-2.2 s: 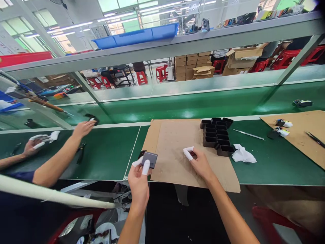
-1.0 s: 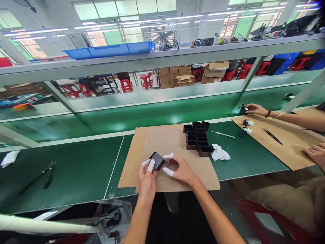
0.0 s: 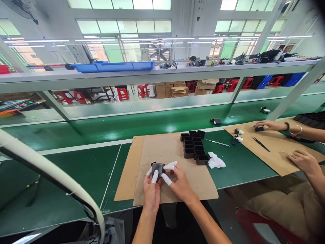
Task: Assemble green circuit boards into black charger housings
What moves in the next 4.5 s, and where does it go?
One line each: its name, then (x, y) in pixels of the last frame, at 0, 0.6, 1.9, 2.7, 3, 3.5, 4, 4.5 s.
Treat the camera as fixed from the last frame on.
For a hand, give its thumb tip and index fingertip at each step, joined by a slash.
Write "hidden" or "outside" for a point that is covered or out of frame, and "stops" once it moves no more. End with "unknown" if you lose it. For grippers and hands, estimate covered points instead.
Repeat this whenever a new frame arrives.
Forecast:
black charger housing: (157, 170) (154, 167) (156, 171) (149, 172) (145, 174) (148, 178) (146, 189) (149, 198)
green circuit board with black plug cover: (154, 165) (159, 163) (168, 157) (166, 158) (166, 161) (162, 169) (162, 182) (166, 191)
left hand: (158, 171)/(155, 167) (152, 168)/(155, 165) (157, 165)/(159, 166) (155, 170)/(150, 167) (151, 171)/(146, 165) (157, 173)/(152, 171) (159, 184)/(152, 179) (163, 195)/(155, 188)
right hand: (164, 175)/(162, 170) (153, 176)/(156, 164) (174, 146)/(173, 145) (163, 159)/(164, 154) (165, 169)/(168, 156) (161, 173)/(162, 160) (163, 187)/(165, 171) (162, 193)/(166, 186)

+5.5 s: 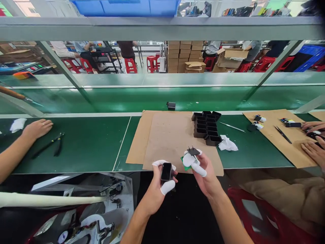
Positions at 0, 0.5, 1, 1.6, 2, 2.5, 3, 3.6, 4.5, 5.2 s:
black charger housing: (166, 173) (172, 187) (170, 203) (169, 201) (167, 200) (165, 198) (173, 202) (175, 180) (163, 171) (157, 151)
green circuit board with black plug cover: (189, 159) (198, 186) (190, 194) (180, 202) (175, 203) (173, 202) (173, 198) (174, 178) (169, 164) (156, 143)
left hand: (175, 179)/(169, 166) (180, 206)/(171, 173) (158, 204)/(170, 183) (164, 203)/(172, 184) (165, 203)/(172, 183) (164, 202)/(171, 184) (166, 191)/(173, 180) (170, 191)/(164, 178) (158, 174)/(157, 166) (158, 152)/(158, 146)
right hand: (191, 164)/(191, 152) (203, 212)/(201, 171) unknown

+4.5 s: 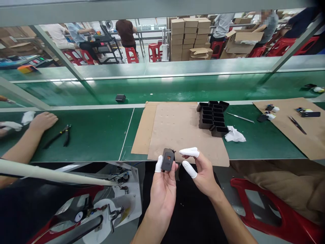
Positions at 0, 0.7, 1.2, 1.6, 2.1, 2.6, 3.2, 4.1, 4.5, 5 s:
black charger housing: (168, 160) (160, 141) (160, 145) (153, 141) (147, 145) (162, 144) (159, 125) (164, 117) (166, 118) (168, 116)
green circuit board with black plug cover: (173, 154) (160, 133) (157, 142) (150, 139) (144, 142) (164, 140) (167, 131) (172, 118) (175, 118) (175, 118)
left hand: (162, 163)/(162, 156) (162, 142)/(162, 136) (162, 148)/(160, 143) (156, 143)/(154, 140) (150, 145)/(146, 143) (160, 148)/(162, 142) (164, 127)/(160, 119) (168, 116)/(164, 111) (169, 121)/(165, 113) (171, 120)/(167, 112)
right hand: (183, 163)/(182, 153) (188, 142)/(187, 139) (187, 143)/(186, 140) (188, 143)/(187, 140) (188, 143)/(186, 140) (187, 143)/(186, 141) (190, 143)/(188, 141) (178, 115)/(176, 113) (176, 119)/(172, 113) (176, 119)/(175, 112)

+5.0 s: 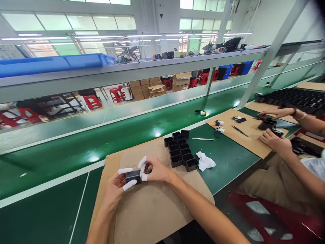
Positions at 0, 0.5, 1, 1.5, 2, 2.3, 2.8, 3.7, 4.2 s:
black charger housing: (133, 178) (133, 177) (133, 176) (133, 177) (128, 177) (117, 174) (122, 178) (127, 174) (114, 147)
green circuit board with black plug cover: (144, 174) (144, 173) (143, 172) (144, 173) (141, 171) (147, 166) (146, 168) (140, 167) (140, 167)
green circuit board with black plug cover: (202, 113) (202, 113) (202, 113) (202, 113) (202, 113) (202, 113) (202, 113) (159, 122) (123, 131)
left hand: (137, 183)/(132, 170) (137, 183)/(132, 171) (137, 183)/(131, 170) (138, 182)/(132, 171) (131, 180)/(125, 169) (122, 171)/(113, 168) (129, 176)/(123, 171) (128, 178)/(126, 172) (122, 159)/(109, 139)
right hand: (143, 178)/(140, 169) (143, 177)/(144, 168) (143, 177)/(145, 169) (141, 178)/(147, 169) (141, 174)/(148, 164) (151, 162)/(147, 160) (152, 161)/(150, 165) (160, 125)/(163, 124) (127, 135)/(126, 122)

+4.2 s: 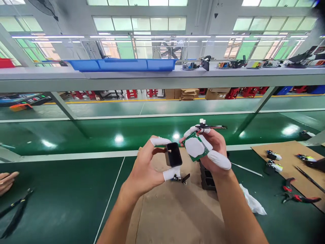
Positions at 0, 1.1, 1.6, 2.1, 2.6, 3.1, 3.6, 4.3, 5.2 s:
black charger housing: (173, 155) (170, 145) stops
green circuit board with black plug cover: (196, 146) (193, 150) (190, 152) (187, 155) (184, 157) (181, 156) (181, 155) (180, 153) (186, 157)
left hand: (178, 169)/(172, 146) (174, 157)/(173, 134) (171, 155)/(171, 134) (171, 154)/(175, 134) stops
right hand: (209, 157)/(197, 135) (194, 144)/(191, 126) unknown

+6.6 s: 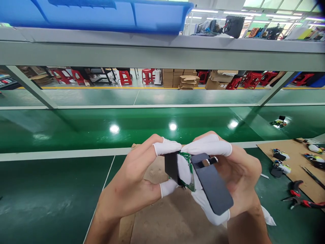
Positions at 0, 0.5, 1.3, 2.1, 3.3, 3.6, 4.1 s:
left hand: (177, 174)/(186, 151) (175, 172)/(180, 148) (180, 172)/(186, 147) stops
right hand: (196, 194)/(196, 150) (196, 189)/(197, 153) (192, 197)/(199, 154) (192, 202)/(197, 153) (198, 185)/(201, 153) (191, 185)/(197, 153) (196, 187)/(196, 150)

